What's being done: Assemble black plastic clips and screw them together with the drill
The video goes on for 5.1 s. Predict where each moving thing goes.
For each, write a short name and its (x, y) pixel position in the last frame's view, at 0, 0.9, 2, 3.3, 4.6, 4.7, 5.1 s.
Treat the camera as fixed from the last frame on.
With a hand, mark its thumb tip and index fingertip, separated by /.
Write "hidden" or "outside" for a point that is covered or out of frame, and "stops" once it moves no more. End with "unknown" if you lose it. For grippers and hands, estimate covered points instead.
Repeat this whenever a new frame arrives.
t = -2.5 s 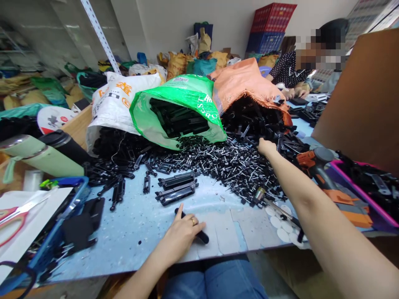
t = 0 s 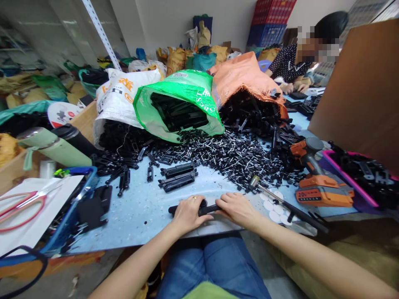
black plastic clip body: (184, 208) (193, 200) (197, 205) (187, 209) (183, 186) (178, 187) (178, 187)
short black plastic link: hidden (186, 213) (186, 222) (183, 227) hidden hidden hidden
forked black plastic arm: (217, 208) (225, 208) (224, 212) (218, 221) hidden hidden hidden
left hand: (222, 219)/(215, 202) (182, 185)/(186, 184) (204, 213)/(205, 199) (194, 219)/(193, 216) (181, 171)/(178, 162) (167, 161)/(163, 159) (154, 172)/(150, 172)
right hand: (227, 213)/(230, 208) (225, 149)/(223, 148) (219, 208)/(213, 202) (200, 224)/(197, 207) (206, 125)/(201, 122) (206, 124)/(201, 123) (199, 133)/(197, 127)

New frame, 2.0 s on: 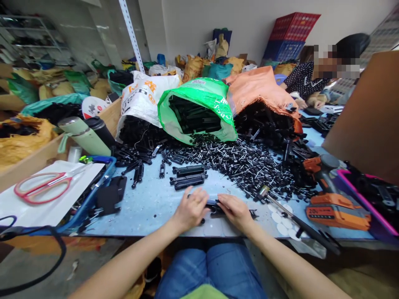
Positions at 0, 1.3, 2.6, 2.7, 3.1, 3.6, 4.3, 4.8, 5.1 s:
black plastic clip body: (209, 203) (198, 207) (194, 185) (189, 185) stops
forked black plastic arm: (236, 213) (231, 221) hidden hidden hidden hidden hidden hidden hidden
black plastic clip body: hidden hidden hidden hidden (212, 131) (214, 202) (214, 209) (211, 206) (208, 204)
short black plastic link: hidden hidden hidden hidden hidden (198, 193) (200, 205) (204, 225) (201, 224)
left hand: (216, 211)/(219, 199) (207, 217)/(204, 214) (197, 170)/(194, 161) (183, 159)/(180, 157) (170, 168)/(166, 167) (206, 194)/(209, 182) (212, 204)/(212, 188) (214, 206)/(223, 201) (214, 206)/(220, 200)
right hand: (231, 209)/(226, 203) (213, 222)/(210, 205) (221, 130)/(217, 127) (221, 129)/(216, 127) (217, 137)/(216, 131) (221, 188)/(216, 180) (230, 189)/(225, 177) (287, 146)/(284, 144) (279, 158)/(280, 154)

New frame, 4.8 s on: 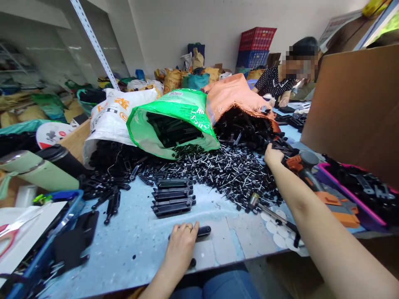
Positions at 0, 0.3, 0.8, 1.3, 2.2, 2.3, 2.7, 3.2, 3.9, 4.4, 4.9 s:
black plastic clip body: (196, 233) (193, 232) (181, 236) (178, 241) (191, 237) (199, 238) (199, 238) (199, 238) (200, 237) (204, 236) outside
forked black plastic arm: hidden (255, 153) (219, 219) (214, 243) (229, 241) (229, 242) (230, 243) (230, 243) (230, 243) (226, 237) (221, 298)
left hand: (197, 235)/(208, 225) (198, 235)/(205, 225) (207, 239)/(209, 228) (216, 257)/(211, 234) (228, 236)/(222, 220) (224, 206)/(223, 199) (209, 206)/(211, 200) (182, 245)/(185, 236) (219, 262)/(217, 238) (226, 258)/(219, 238) outside
right hand: (267, 150)/(264, 148) (261, 166)/(262, 160) (233, 231)/(233, 216) (223, 256)/(229, 246) (233, 252)/(236, 242) (237, 253)/(239, 243) (240, 204)/(239, 202) (228, 224)/(228, 222) (231, 254)/(224, 236) (233, 253)/(224, 235) (224, 289)/(212, 291)

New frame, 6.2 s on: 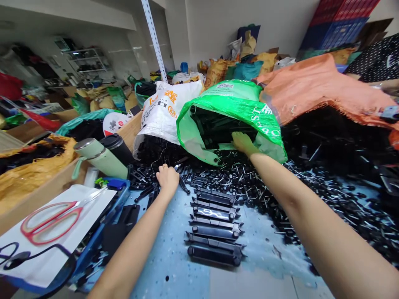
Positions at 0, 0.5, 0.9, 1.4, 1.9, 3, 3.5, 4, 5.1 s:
black plastic clip body: hidden (258, 288) outside outside outside outside outside outside outside
short black plastic link: hidden (143, 240) (225, 283) outside outside outside outside hidden hidden
left hand: (184, 173)/(181, 173) (165, 252)/(157, 251) outside outside outside outside outside outside outside
right hand: (242, 144)/(242, 140) outside outside outside outside outside/(297, 296) outside outside outside

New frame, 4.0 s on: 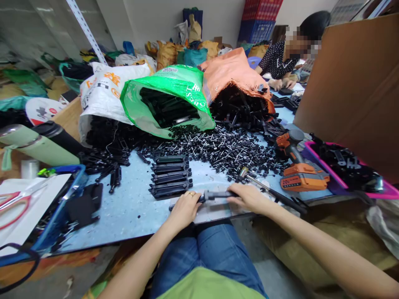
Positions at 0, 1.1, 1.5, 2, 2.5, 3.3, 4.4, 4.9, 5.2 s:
orange cordless drill: (299, 161) (299, 161) (299, 161) (299, 161) (299, 161) (299, 161) (299, 161) (251, 156) (222, 153)
black plastic clip body: (190, 202) (194, 204) (199, 204) (199, 204) (197, 206) (200, 202) (171, 203) (166, 215) (166, 215)
forked black plastic arm: (223, 195) (228, 204) (224, 208) (224, 208) (224, 208) (223, 206) hidden hidden hidden
left hand: (210, 205)/(213, 199) (227, 206)/(223, 193) (224, 172)/(226, 172) (184, 207)/(188, 201) (186, 211)/(193, 203) (216, 218)/(212, 200) (193, 216)/(186, 193) (188, 167)/(181, 160) (185, 177)/(177, 166)
right hand: (239, 202)/(238, 196) (233, 213)/(237, 206) (239, 181)/(240, 180) (227, 193)/(226, 191) (222, 203)/(224, 206) (227, 215)/(228, 201) (279, 160)/(298, 149) unknown

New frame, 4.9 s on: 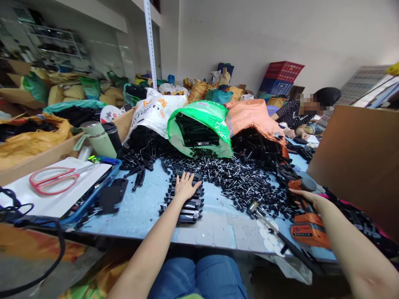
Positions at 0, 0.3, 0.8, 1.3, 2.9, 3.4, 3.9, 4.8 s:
orange cordless drill: (264, 190) (239, 180) (199, 165) (186, 165) (159, 201) (199, 184) (215, 171) (213, 190)
left hand: (210, 184)/(203, 176) (206, 191)/(199, 180) (210, 197)/(201, 182) (208, 197)/(199, 182) (198, 219)/(192, 198) (196, 208)/(192, 191) (194, 194)/(194, 182) (197, 220)/(196, 199)

